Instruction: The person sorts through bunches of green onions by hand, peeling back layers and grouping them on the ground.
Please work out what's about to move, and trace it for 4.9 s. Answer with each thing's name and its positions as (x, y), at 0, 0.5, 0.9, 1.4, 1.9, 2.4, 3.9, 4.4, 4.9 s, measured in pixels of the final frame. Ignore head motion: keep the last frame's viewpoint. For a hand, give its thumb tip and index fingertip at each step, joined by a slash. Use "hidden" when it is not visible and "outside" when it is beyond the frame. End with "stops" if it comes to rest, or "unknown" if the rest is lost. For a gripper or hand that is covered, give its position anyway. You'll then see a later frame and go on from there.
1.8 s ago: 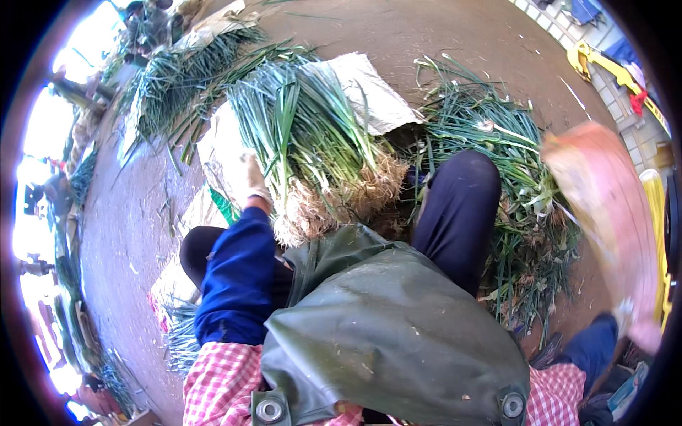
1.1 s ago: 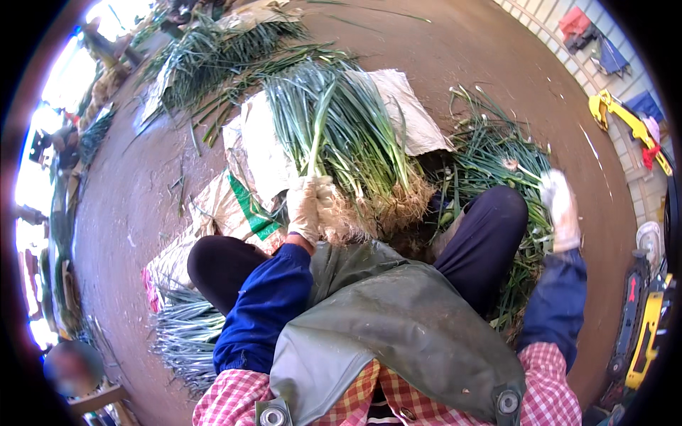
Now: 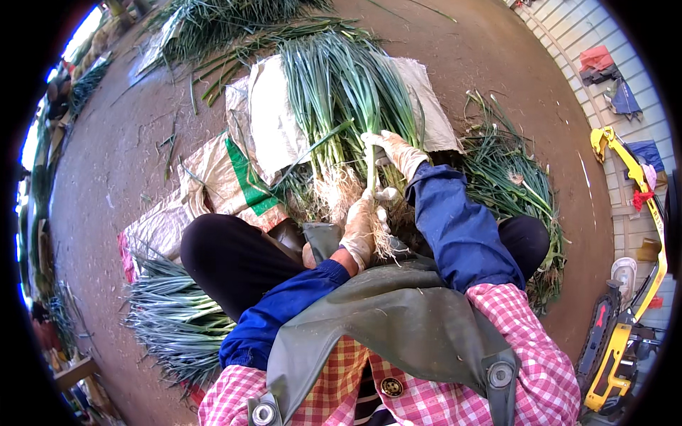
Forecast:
bunch of green onions: (370, 154) (353, 150) (361, 150) (372, 154) (357, 157) (370, 143) (366, 154) (362, 162) (356, 162)
left hand: (371, 192)/(381, 194) (349, 185)/(367, 184) (363, 177)/(380, 180) (370, 181)/(386, 187) (361, 180)/(372, 185) (384, 187)/(394, 187) (379, 184)/(388, 184) (370, 180)/(375, 186) (370, 181)/(376, 184)
right hand: (366, 135)/(367, 140) (374, 146)/(368, 150) (548, 186)/(543, 189) (365, 189)/(369, 188) (381, 233)/(385, 238) (419, 160)/(426, 165) (406, 160)/(399, 172) (428, 150)/(417, 160) (401, 171)/(395, 177)

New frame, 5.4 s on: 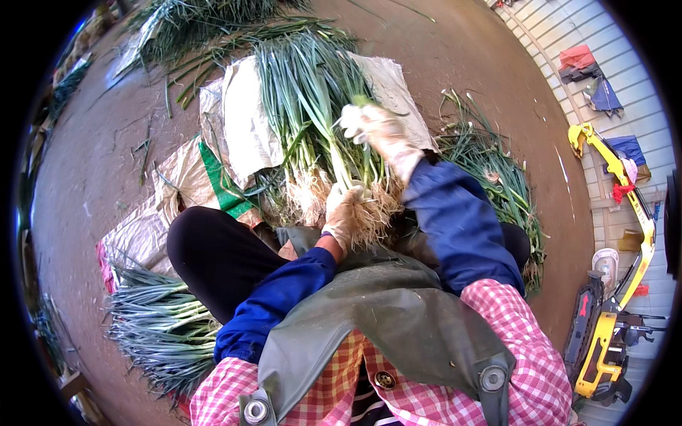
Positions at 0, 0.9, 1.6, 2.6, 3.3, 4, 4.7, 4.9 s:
bunch of green onions: (337, 158) (325, 143) (324, 157) (329, 169) (341, 170) (309, 173) (324, 175) (334, 172)
long green onion leaves: hidden (253, 110) (491, 117) hidden hidden hidden hidden hidden
left hand: (360, 189)/(360, 183) (346, 183)/(345, 181) (341, 184)/(349, 186) (346, 206)/(351, 209) (345, 194)/(355, 198) (322, 201)/(332, 199) (340, 201)/(343, 201) (336, 203)/(341, 205)
right hand: (357, 113)/(350, 109) (321, 130)/(320, 129) (549, 177)/(542, 175) (354, 168)/(362, 173) (366, 175)/(357, 180) (359, 160)/(341, 164) (338, 189)/(344, 190) (341, 185)/(338, 182)

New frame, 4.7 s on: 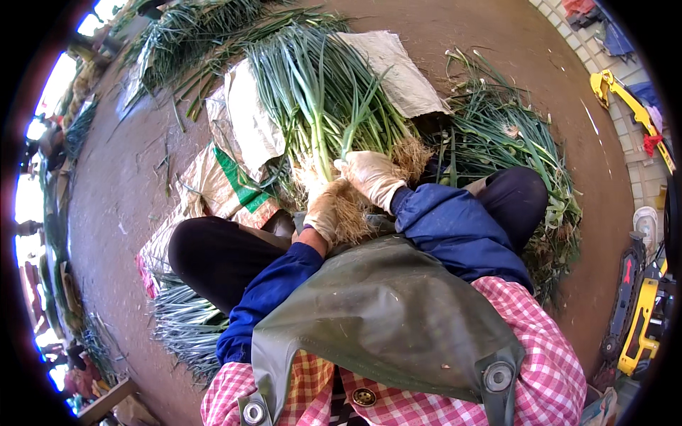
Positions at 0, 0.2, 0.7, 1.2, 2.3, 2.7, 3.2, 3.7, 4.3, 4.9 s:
bunch of green onions: (323, 154) (331, 150) (331, 149) (307, 135) (285, 125) (309, 132) (300, 120) (311, 141) (315, 150) (315, 149)
left hand: (342, 177)/(347, 177) (340, 180)/(346, 181) (350, 177)/(357, 172) (329, 161)/(339, 154) (293, 145)/(305, 145) (345, 153)/(350, 152) (345, 138)/(346, 135) (330, 171)/(341, 169) (333, 173)/(347, 170) (323, 173)/(332, 172)
right hand: (338, 165)/(346, 166) (336, 160)/(334, 158) (387, 134)/(388, 145) (382, 124)/(380, 127) (429, 100)/(428, 103) (414, 134)/(415, 135) (367, 118)/(371, 127) (331, 160)/(335, 160) (338, 181)/(345, 174) (329, 178)/(334, 173)

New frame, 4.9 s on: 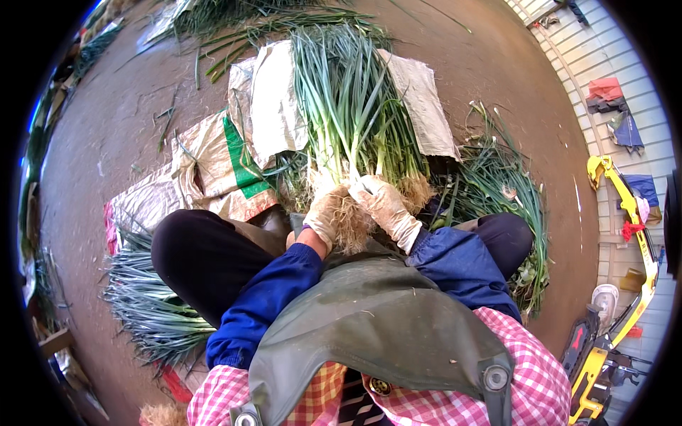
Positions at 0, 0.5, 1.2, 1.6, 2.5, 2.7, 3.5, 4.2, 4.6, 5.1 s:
bunch of green onions: (346, 158) (340, 153) (340, 152) (335, 147) (339, 141) (332, 143) (350, 145) (347, 150) (351, 152) (350, 145)
green onion leaf: hidden hidden hidden hidden hidden hidden (391, 110) (404, 124) (393, 115) (508, 147)
left hand: (346, 183)/(354, 185) (346, 186)/(355, 188) (360, 189)/(364, 192) (356, 190)/(359, 183) (356, 173)/(368, 168) (356, 178)/(361, 163) (362, 180)/(368, 182) (360, 186)/(367, 190) (363, 185)/(370, 189) (360, 174)/(369, 174)
right hand: (352, 190)/(355, 187) (348, 150)/(345, 158) (365, 150)/(363, 161) (339, 162)/(343, 162) (537, 232)/(544, 227) (446, 153)/(446, 151) (376, 157)/(371, 161) (377, 132)/(386, 135) (384, 131)/(383, 128) (540, 174)/(540, 169)

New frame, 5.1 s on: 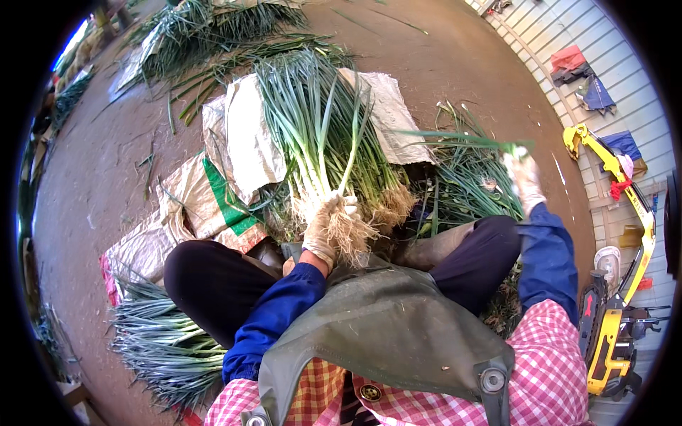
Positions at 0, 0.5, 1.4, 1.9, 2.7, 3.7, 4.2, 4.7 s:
bunch of green onions: (320, 170) (315, 176) (310, 162) (294, 165) (273, 167) (254, 176) (249, 168) (260, 165)
handful of unpeeled green onions: hidden hidden hidden hidden hidden (312, 168) (304, 156) (343, 146)
left hand: (334, 196)/(343, 195) (329, 201)/(338, 198) (321, 188)/(331, 184) (305, 193)/(314, 181) (285, 192)/(295, 182) (264, 194)/(275, 182) (256, 193)/(263, 184) (280, 198)/(285, 182)
right hand: (507, 157)/(507, 152) (352, 161)/(344, 173) (336, 185)/(349, 169) (383, 139)/(370, 137) (331, 151)/(333, 157) (475, 183)/(475, 170) (303, 195)/(293, 180) (382, 159)/(380, 156)

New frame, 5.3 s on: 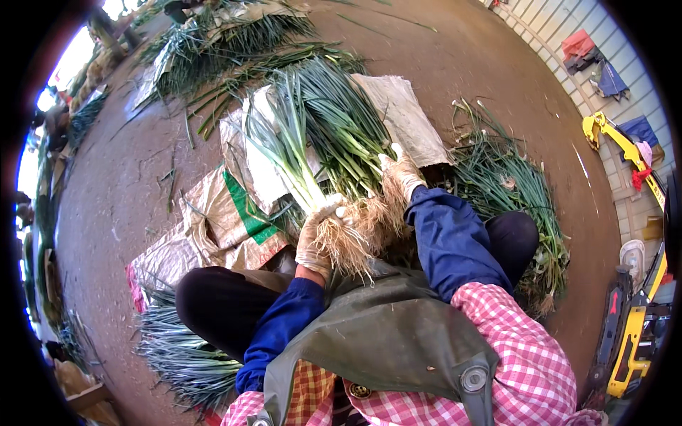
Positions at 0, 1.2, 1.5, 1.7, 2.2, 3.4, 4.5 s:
bunch of green onions: (304, 181) (296, 194) (299, 192) (295, 193) (299, 191) (318, 190) (313, 189)
small bunch of green onions: hidden hidden hidden hidden (352, 128) (542, 175) hidden
left hand: (325, 209)/(332, 201) (323, 205)/(329, 201) (325, 204)/(332, 198) (324, 206)/(330, 200) (332, 203)/(339, 201) (336, 207)/(343, 202) (343, 209)/(352, 208)
right hand: (378, 160)/(387, 150) (546, 154)/(541, 146) (550, 198)/(555, 197) (421, 153)/(422, 146) (365, 124)/(362, 130) (567, 196)/(566, 198) (458, 139)/(439, 148)

